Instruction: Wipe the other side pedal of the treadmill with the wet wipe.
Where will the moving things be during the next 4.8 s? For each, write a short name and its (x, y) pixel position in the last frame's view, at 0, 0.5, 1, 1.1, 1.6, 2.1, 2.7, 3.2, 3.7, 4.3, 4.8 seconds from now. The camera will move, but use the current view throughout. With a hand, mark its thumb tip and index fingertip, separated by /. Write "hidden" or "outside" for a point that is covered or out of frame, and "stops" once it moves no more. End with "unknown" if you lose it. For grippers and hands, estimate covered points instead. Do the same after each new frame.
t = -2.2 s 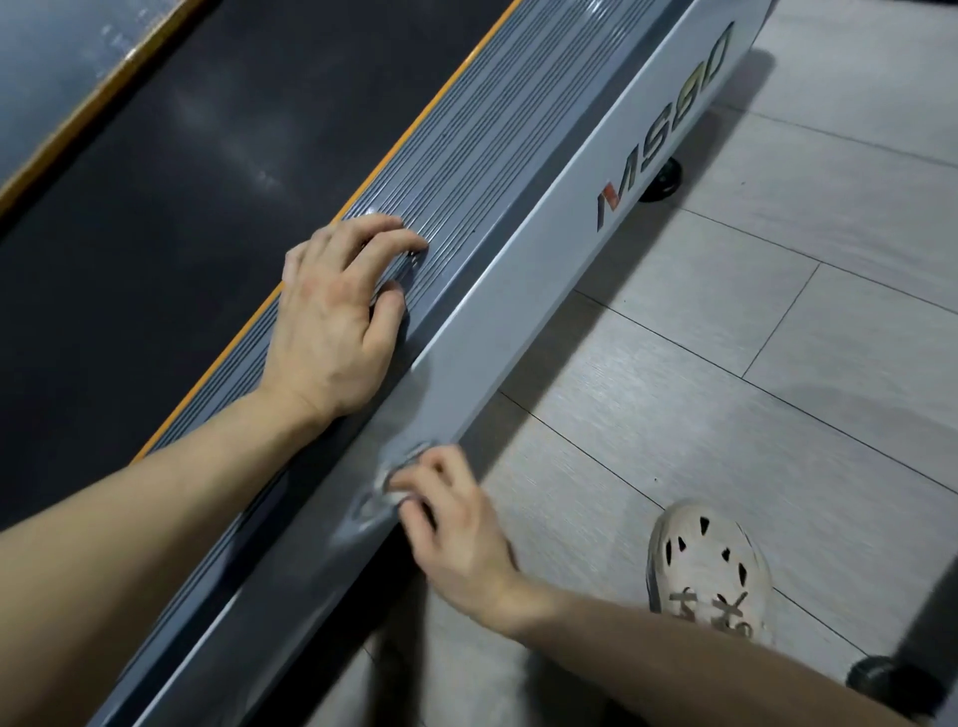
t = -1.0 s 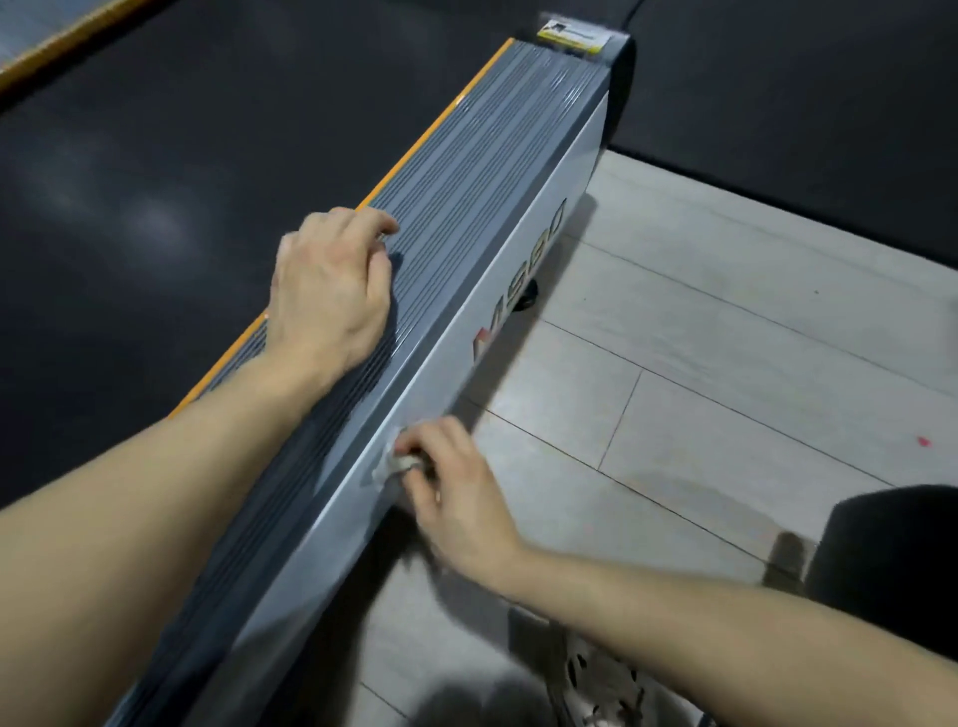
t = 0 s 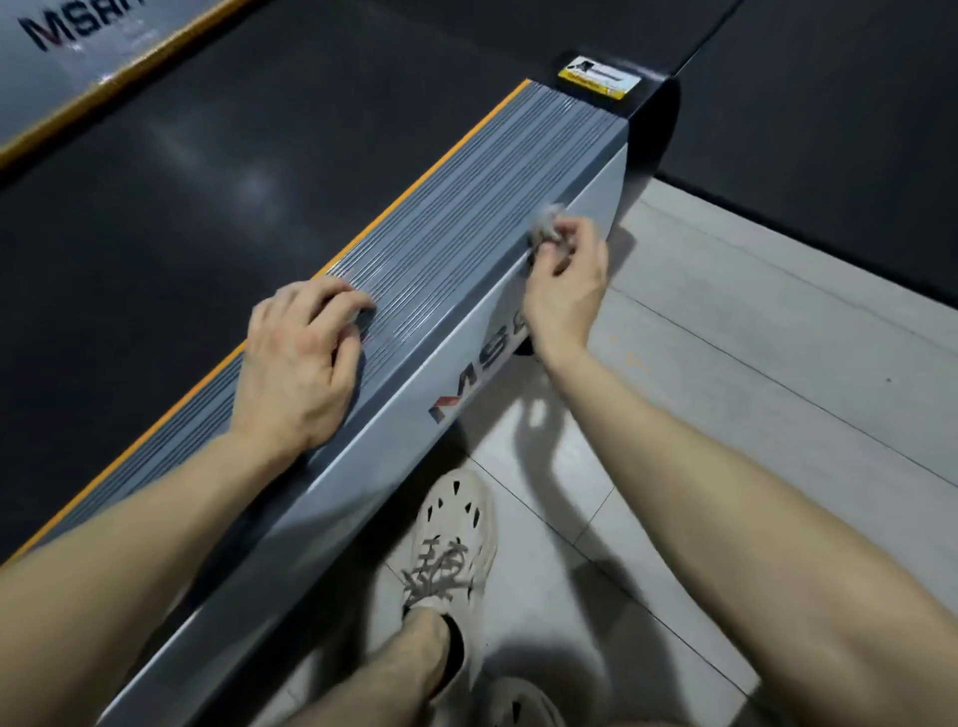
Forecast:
white wet wipe: (548, 229) (611, 175) (647, 146) (616, 166) (618, 213) (612, 241) (585, 241) (568, 253) (522, 303) (581, 249) (644, 118)
left hand: (349, 327)/(368, 309) (454, 232)/(453, 233) (538, 188)/(550, 170) (534, 192)/(551, 168) (533, 190)/(552, 166) (532, 188)/(550, 164) (531, 191)/(552, 165) (529, 186)/(546, 165) (474, 247)/(494, 234) (498, 237)/(512, 221) (558, 186)/(575, 154)
right hand: (556, 248)/(552, 234) (616, 190)/(614, 179) (653, 164)/(649, 153) (613, 197)/(611, 186) (613, 223)/(610, 216) (606, 261)/(604, 246) (583, 260)/(581, 252) (576, 270)/(572, 255) (535, 318)/(530, 307) (589, 265)/(584, 254) (648, 140)/(649, 133)

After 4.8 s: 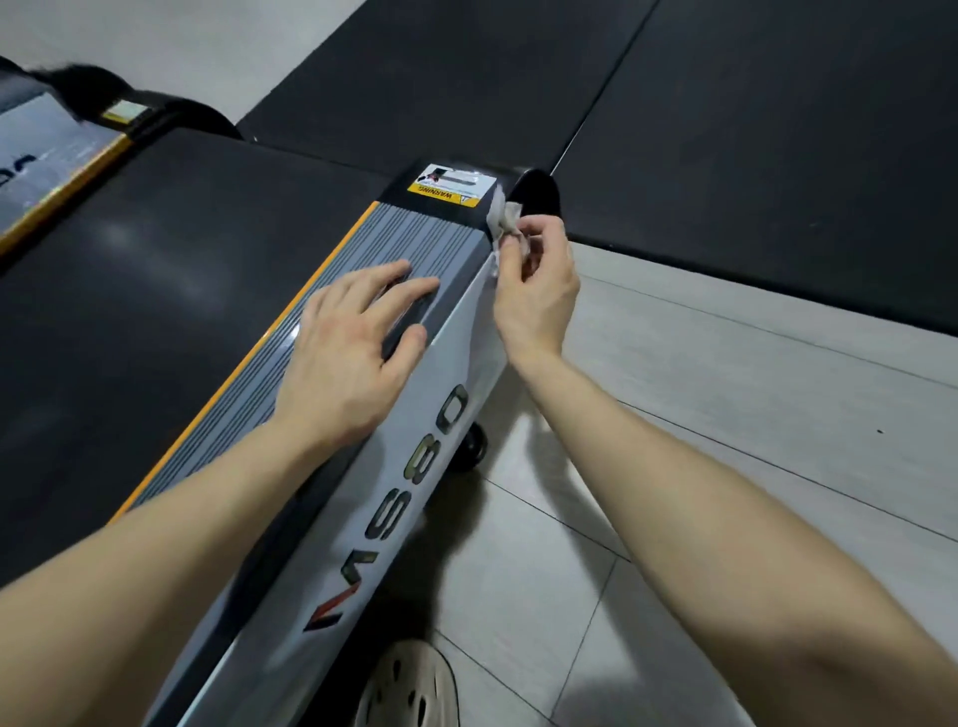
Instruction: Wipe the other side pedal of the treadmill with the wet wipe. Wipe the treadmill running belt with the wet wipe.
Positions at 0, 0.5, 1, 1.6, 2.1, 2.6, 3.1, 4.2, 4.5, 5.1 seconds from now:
white wet wipe: (506, 220) (520, 225) (516, 421) (188, 577) (206, 626) (181, 667) (194, 588) (329, 270) (341, 271) (324, 211)
left hand: (415, 323)/(430, 281) (414, 324)/(430, 282) (424, 322)/(439, 287) (50, 622)/(70, 653) (62, 625)/(62, 583) (176, 675)/(189, 630) (153, 610)/(172, 587) (263, 308)/(210, 253) (271, 323)/(219, 265) (264, 328)/(213, 267)
right hand: (518, 242)/(517, 235) (528, 253)/(524, 248) (533, 430)/(530, 418) (229, 592)/(199, 535) (227, 624)/(200, 600) (190, 614)/(207, 566) (205, 622)/(215, 576) (360, 276)/(335, 272) (370, 280)/(343, 275) (348, 212)/(322, 206)

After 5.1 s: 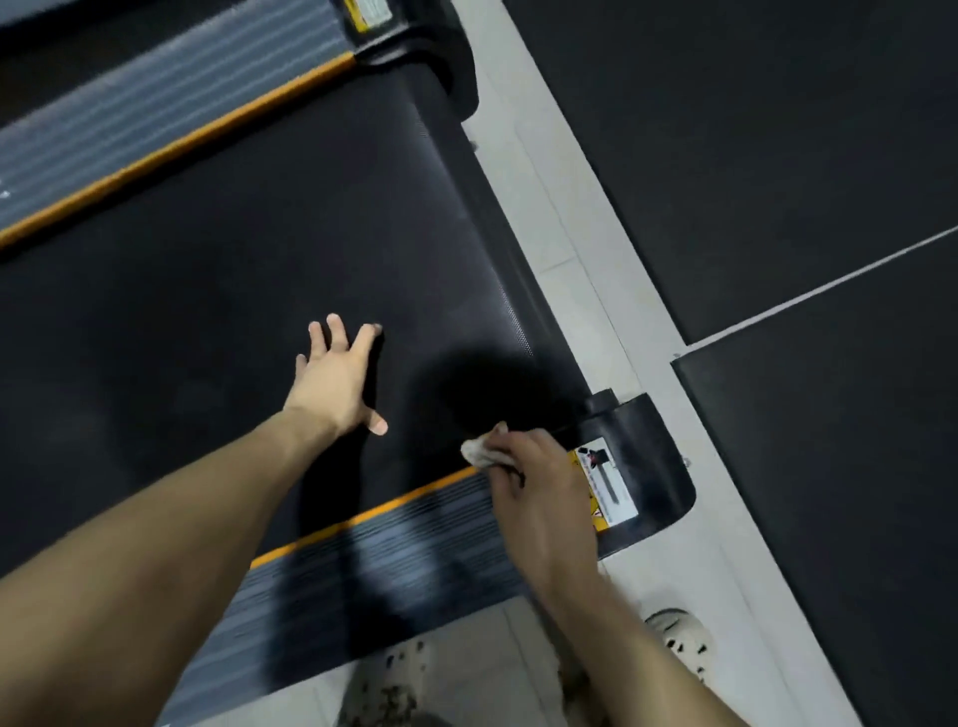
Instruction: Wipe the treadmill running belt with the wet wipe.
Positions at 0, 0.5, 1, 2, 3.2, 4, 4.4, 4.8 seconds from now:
white wet wipe: (482, 451) (480, 295) (476, 237) (375, 104) (409, 181) (533, 355) (528, 304) (485, 192)
left hand: (386, 439)/(371, 325) (373, 434)/(360, 318) (471, 353)/(352, 275) (501, 314)/(373, 313) (524, 443)/(495, 466) (526, 449)/(490, 465) (544, 448)/(495, 465) (554, 439)/(525, 451)
right hand: (500, 466)/(483, 449) (490, 295)/(475, 275) (491, 225)/(470, 221) (381, 101)/(375, 113) (434, 179)/(424, 197) (565, 334)/(554, 366) (531, 284)/(507, 299) (496, 194)/(469, 193)

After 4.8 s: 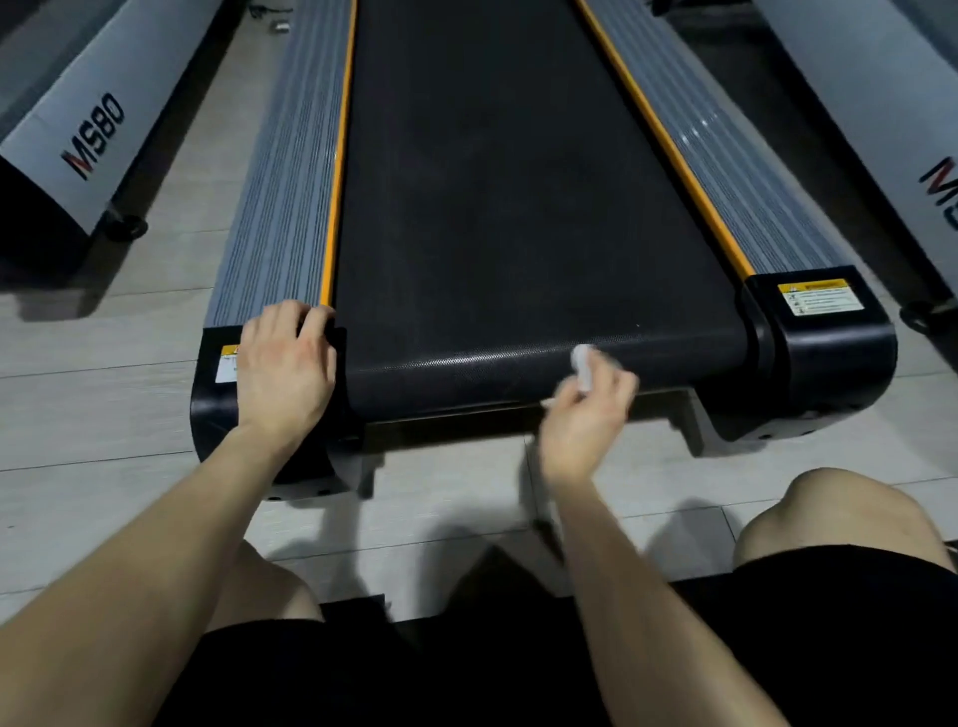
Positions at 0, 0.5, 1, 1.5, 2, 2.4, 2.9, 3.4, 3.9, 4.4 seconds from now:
white wet wipe: (582, 367) (631, 350) (675, 381) (552, 347) (404, 363) (346, 419) (373, 319) (358, 282) (357, 348) (374, 261)
left hand: (318, 347)/(318, 315) (476, 378)/(466, 327) (472, 389)/(477, 329) (477, 388)/(482, 327) (313, 359)/(311, 356) (292, 360)/(282, 329) stops
right hand: (579, 379)/(582, 350) (626, 371)/(630, 336) (672, 386)/(691, 364) (569, 369)/(551, 360) (427, 381)/(396, 376) (372, 408)/(333, 420) (366, 329)/(361, 330) (359, 297)/(348, 292) (371, 357)/(348, 353) (384, 267)/(367, 268)

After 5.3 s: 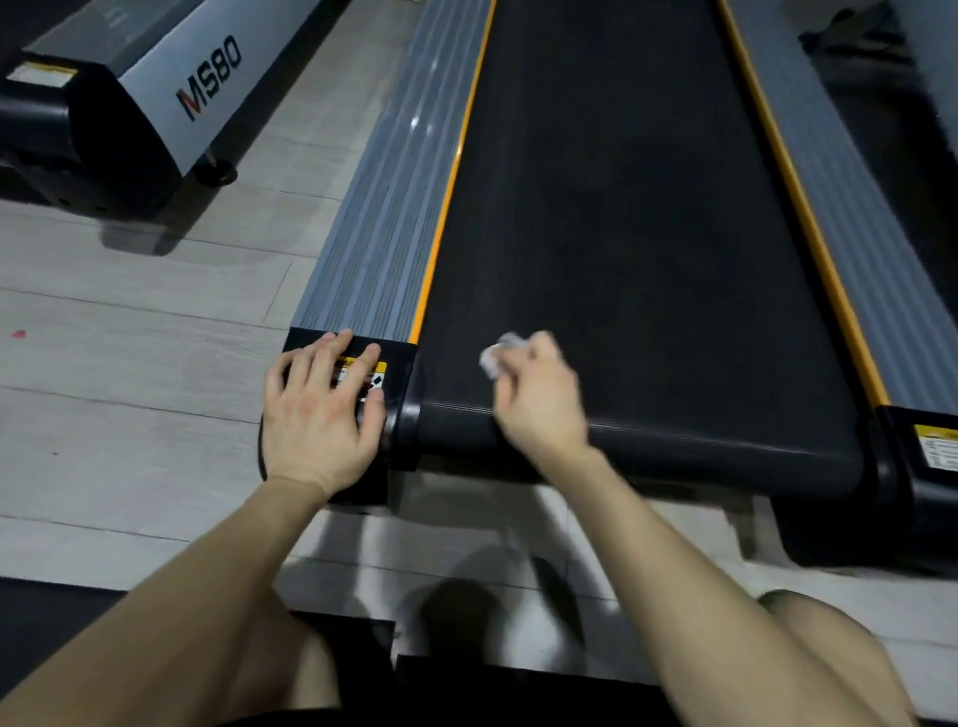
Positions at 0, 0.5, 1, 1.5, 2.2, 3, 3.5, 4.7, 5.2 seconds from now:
white wet wipe: (500, 354) (554, 385) (750, 365) (814, 308) (729, 332) (800, 324) (746, 353) (676, 339) (574, 357)
left hand: (372, 383)/(366, 343) (510, 432)/(513, 334) (634, 436)/(589, 344) (650, 431)/(593, 343) (638, 432)/(591, 342) (624, 436)/(588, 343) (628, 437)/(590, 344) (636, 437)/(599, 339) (513, 365)/(503, 361)
right hand: (514, 376)/(501, 371) (567, 408)/(543, 403) (705, 413)/(686, 389) (823, 329)/(850, 304) (766, 331)/(765, 297) (819, 374)/(806, 357) (740, 387)/(745, 380) (660, 390)/(668, 345) (580, 410)/(567, 355)

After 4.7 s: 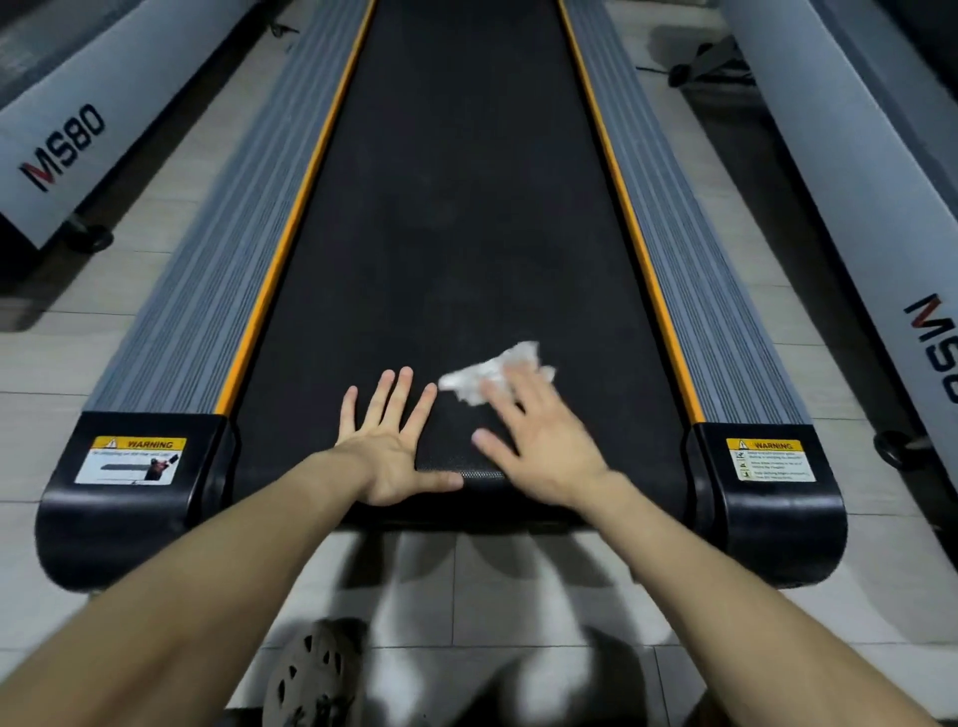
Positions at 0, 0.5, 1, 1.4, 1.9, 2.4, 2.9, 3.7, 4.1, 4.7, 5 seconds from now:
white wet wipe: (495, 376) (382, 409) (353, 338) (316, 308) (290, 328) (410, 282) (381, 323) (333, 267) (292, 298) (527, 251) (440, 315)
left hand: (465, 480)/(431, 382) (300, 429)/(286, 427) (232, 487)/(213, 355) (234, 484)/(202, 344) (230, 487)/(201, 346) (232, 486)/(203, 345) (229, 490)/(206, 346) (252, 343)/(248, 299) stops
right hand: (479, 431)/(495, 381) (382, 465)/(382, 406) (347, 377)/(360, 333) (310, 342)/(319, 305) (283, 384)/(286, 339) (397, 310)/(417, 281) (358, 354)/(370, 314) (324, 293)/(335, 255) (296, 323)/(294, 304) (506, 260)/(540, 252) (439, 335)/(451, 304)

